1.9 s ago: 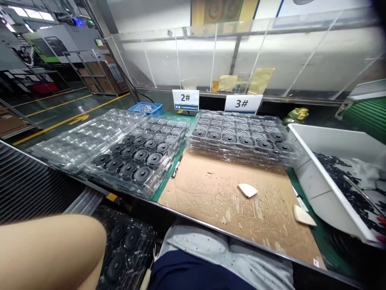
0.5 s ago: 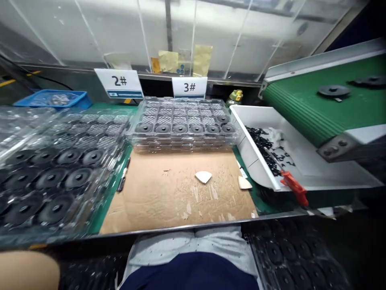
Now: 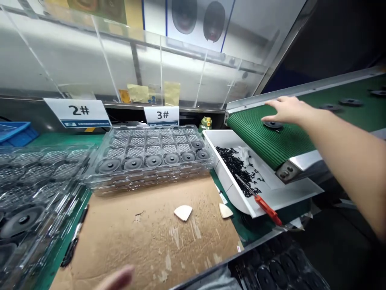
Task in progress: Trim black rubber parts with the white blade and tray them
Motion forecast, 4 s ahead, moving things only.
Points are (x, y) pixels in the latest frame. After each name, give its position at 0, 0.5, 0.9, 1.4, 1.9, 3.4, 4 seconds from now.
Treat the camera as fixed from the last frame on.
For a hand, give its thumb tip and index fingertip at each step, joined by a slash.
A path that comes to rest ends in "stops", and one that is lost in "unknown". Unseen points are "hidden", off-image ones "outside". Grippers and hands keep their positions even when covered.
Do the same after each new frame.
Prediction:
black round rubber part: (273, 125) (226, 168) (171, 287) (137, 255) (136, 266) (141, 276) outside
white wedge-shaped blade: (183, 213) (183, 213) (183, 213) (175, 222) (123, 231) outside outside
right hand: (267, 110)/(275, 112) (222, 180)/(217, 146) outside/(168, 244) (178, 222)/(172, 217) (129, 247)/(117, 235) outside/(136, 282) (163, 282)/outside

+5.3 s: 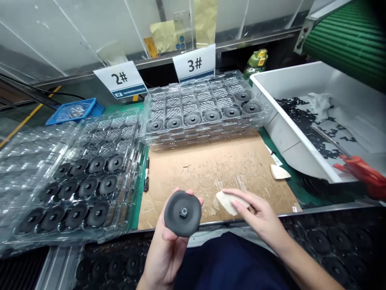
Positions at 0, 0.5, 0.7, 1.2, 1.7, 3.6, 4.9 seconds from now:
black round rubber part: (183, 213) (195, 212) (193, 221) (190, 231) (198, 214) (188, 217) (191, 219)
white wedge-shaped blade: (228, 201) (189, 214) (192, 235) (216, 184) (184, 233) (164, 249) (204, 185)
left hand: (166, 228)/(176, 193) (193, 218)/(191, 191) (188, 227)/(193, 197) (174, 238)/(191, 206) (190, 220)/(196, 199) (184, 229)/(202, 226) (201, 233)/(169, 191)
right hand: (234, 201)/(222, 192) (198, 223)/(181, 207) (209, 243)/(188, 233) (221, 187)/(209, 176) (223, 235)/(195, 232) (182, 240)/(165, 234) (205, 226)/(195, 220)

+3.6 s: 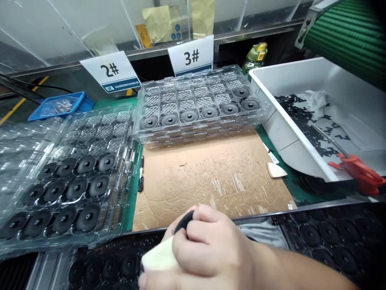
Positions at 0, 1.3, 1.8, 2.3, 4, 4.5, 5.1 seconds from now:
black round rubber part: (185, 223) (190, 223) (198, 169) (202, 144) (223, 96) stops
white wedge-shaped blade: (160, 256) (201, 185) stops
left hand: (181, 234)/(200, 230) (199, 238)/(165, 195) unknown
right hand: (180, 252)/(161, 245) (204, 231)/(193, 225) (208, 171)/(202, 170) (204, 139)/(202, 141) (202, 138)/(200, 136) outside outside

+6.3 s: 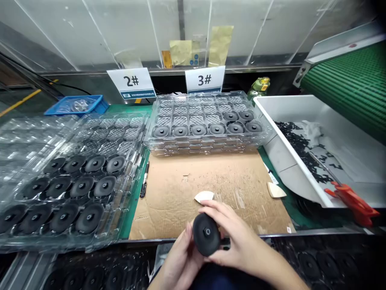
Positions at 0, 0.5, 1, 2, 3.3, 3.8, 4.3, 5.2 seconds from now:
black round rubber part: (206, 234) (178, 223) (175, 217) (204, 226) (203, 222) (199, 230) (194, 238) (178, 231)
white wedge-shaped blade: (204, 197) (203, 199) (207, 220) (202, 240) (202, 226) (187, 260) (207, 188) (174, 245)
left hand: (192, 220)/(209, 219) (165, 222)/(174, 207) (164, 219)/(172, 202) (206, 232)/(202, 201) (204, 227)/(201, 205) unknown
right hand: (205, 253)/(197, 213) (205, 202)/(203, 194) (208, 217)/(201, 209) (229, 237)/(213, 226) (219, 238)/(201, 221) (225, 257)/(199, 249) (212, 198)/(202, 189) (194, 246)/(176, 239)

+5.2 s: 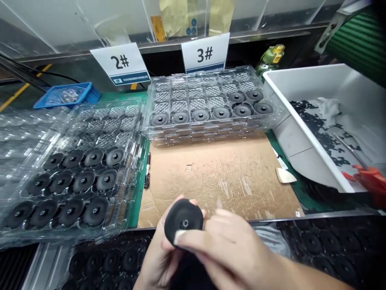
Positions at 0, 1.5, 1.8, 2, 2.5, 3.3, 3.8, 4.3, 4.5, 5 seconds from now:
black round rubber part: (184, 223) (218, 236) (210, 239) (203, 232) (185, 218) (192, 214) (202, 221) (215, 230) (210, 219) (213, 216)
white wedge-shaped blade: (180, 238) (227, 221) (215, 222) (178, 246) (201, 224) (190, 234) (207, 194) (195, 201) (224, 194) (246, 200)
left hand: (184, 225)/(184, 199) (214, 229)/(216, 200) (199, 243)/(210, 206) unknown
right hand: (203, 244)/(182, 237) (248, 230)/(223, 230) (235, 235)/(209, 235) (216, 263)/(189, 251) (213, 240)/(201, 211) (207, 245)/(182, 234) (235, 222)/(215, 204) (230, 216)/(205, 208) (231, 197)/(222, 185) (245, 209)/(239, 185)

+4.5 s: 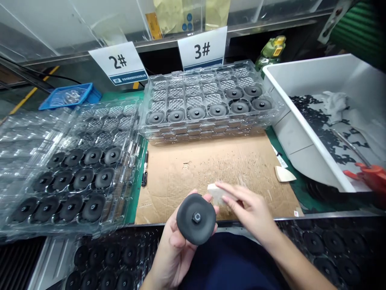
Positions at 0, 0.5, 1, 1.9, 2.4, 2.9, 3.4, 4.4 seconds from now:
black round rubber part: (196, 218) (200, 216) (193, 221) (193, 206) (196, 226) (210, 225) (208, 247) (242, 258)
white wedge-shaped blade: (218, 193) (236, 200) (201, 219) (177, 217) (220, 184) (223, 183) stops
left hand: (177, 240)/(193, 195) (194, 240)/(194, 195) (193, 242)/(186, 196) (186, 219)/(193, 196) (174, 229)/(197, 200) (213, 245)/(182, 201) (216, 286)/(189, 193) outside/(219, 205)
right hand: (224, 197)/(215, 185) (232, 209)/(225, 184) (224, 235)/(209, 206) (200, 240)/(180, 219) (225, 185)/(219, 174) (233, 207)/(226, 201) (222, 259)/(210, 243) (269, 264)/(265, 265)

